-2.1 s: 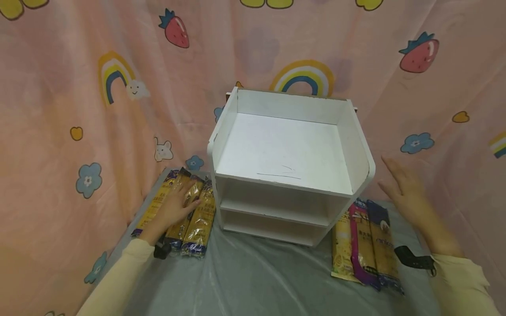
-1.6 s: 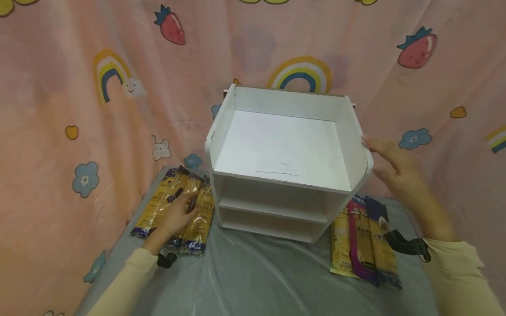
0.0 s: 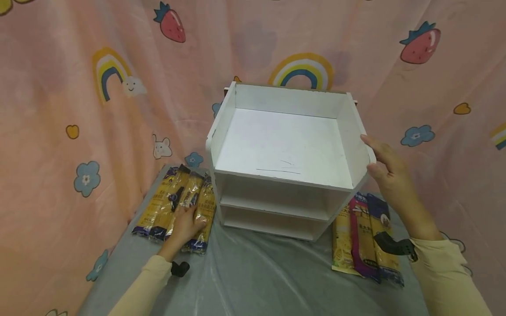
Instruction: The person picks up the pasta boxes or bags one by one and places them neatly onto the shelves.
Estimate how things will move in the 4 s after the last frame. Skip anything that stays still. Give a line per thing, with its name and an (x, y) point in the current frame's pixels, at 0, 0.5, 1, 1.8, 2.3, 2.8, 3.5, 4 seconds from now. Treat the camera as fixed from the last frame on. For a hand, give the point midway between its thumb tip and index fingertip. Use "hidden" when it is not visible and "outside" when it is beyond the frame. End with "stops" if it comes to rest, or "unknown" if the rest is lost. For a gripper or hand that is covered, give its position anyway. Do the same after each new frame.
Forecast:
spaghetti bag with blue patterned ends: (202, 216) (203, 215) (206, 215) (206, 215) (205, 216) (201, 206) (194, 187) (188, 171)
left hand: (209, 212) (212, 212) (216, 214) (217, 213) (214, 214) (208, 206) (199, 187) (191, 170)

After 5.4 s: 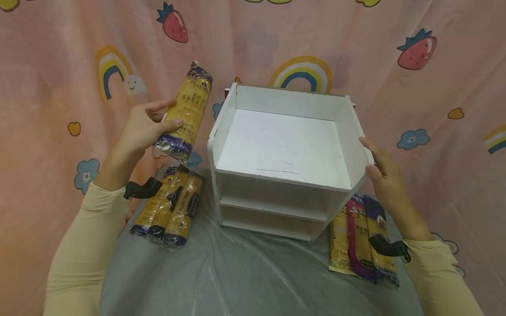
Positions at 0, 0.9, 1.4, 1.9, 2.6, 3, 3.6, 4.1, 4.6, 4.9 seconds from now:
spaghetti bag with blue patterned ends: (186, 112) (222, 102) (248, 118) (257, 137) (261, 144) (259, 145) (257, 146) stops
left hand: (188, 110) (221, 101) (247, 116) (257, 134) (262, 143) (264, 144) (263, 162) (261, 174) (259, 174) (256, 173)

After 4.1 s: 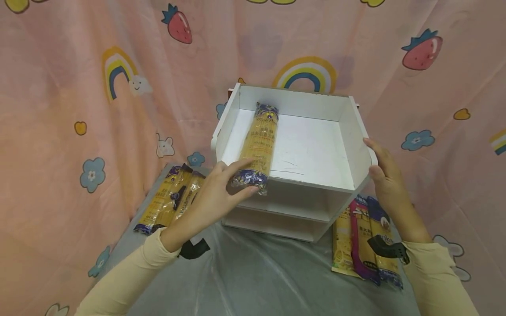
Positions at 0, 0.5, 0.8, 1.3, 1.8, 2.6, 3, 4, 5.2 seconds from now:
spaghetti bag with blue patterned ends: (259, 147) (258, 147) (256, 145) (246, 144) (240, 143) stops
left hand: (264, 174) (261, 174) (259, 173) (248, 170) (241, 169) (222, 175) (205, 176) (193, 200) (193, 214)

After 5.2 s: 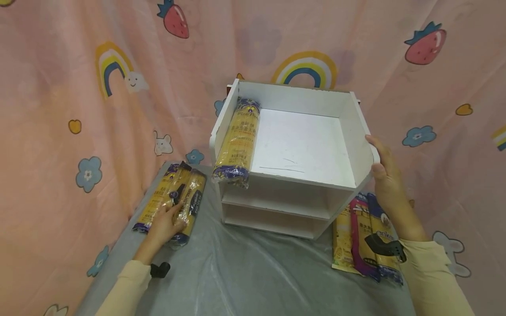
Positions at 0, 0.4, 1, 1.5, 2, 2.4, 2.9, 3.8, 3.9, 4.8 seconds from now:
spaghetti bag with navy label: (187, 207) (189, 206) (190, 208) (190, 209) (190, 210) (192, 209) (191, 206) (188, 176) (187, 172) (186, 140)
left hand: (193, 212) (196, 216) (199, 219) (199, 220) (200, 220) (201, 217) (201, 209) (195, 183) (194, 179) (187, 150)

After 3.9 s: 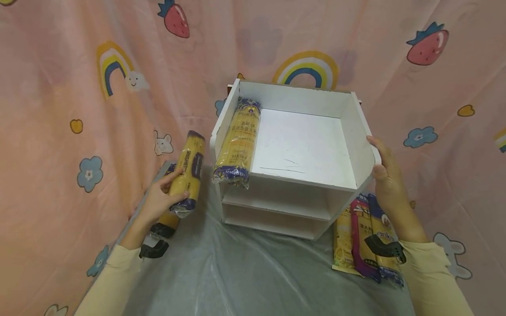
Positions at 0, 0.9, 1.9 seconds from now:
spaghetti bag with navy label: (187, 173) (184, 142) (200, 104)
left hand: (194, 179) (188, 150) (199, 113)

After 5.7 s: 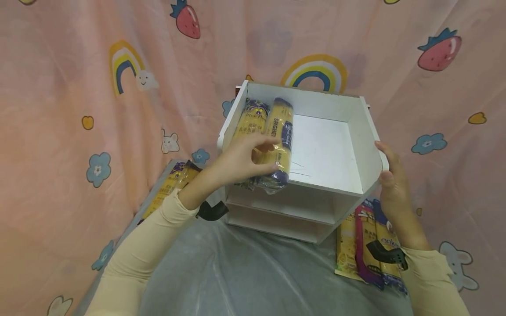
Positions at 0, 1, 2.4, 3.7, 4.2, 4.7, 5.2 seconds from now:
spaghetti bag with black label: (186, 176) (186, 176) (186, 176) (186, 176) (185, 195) (188, 198) (187, 199)
left hand: (287, 156) (279, 167) (194, 162) (185, 203) (187, 207) (195, 210) (195, 210)

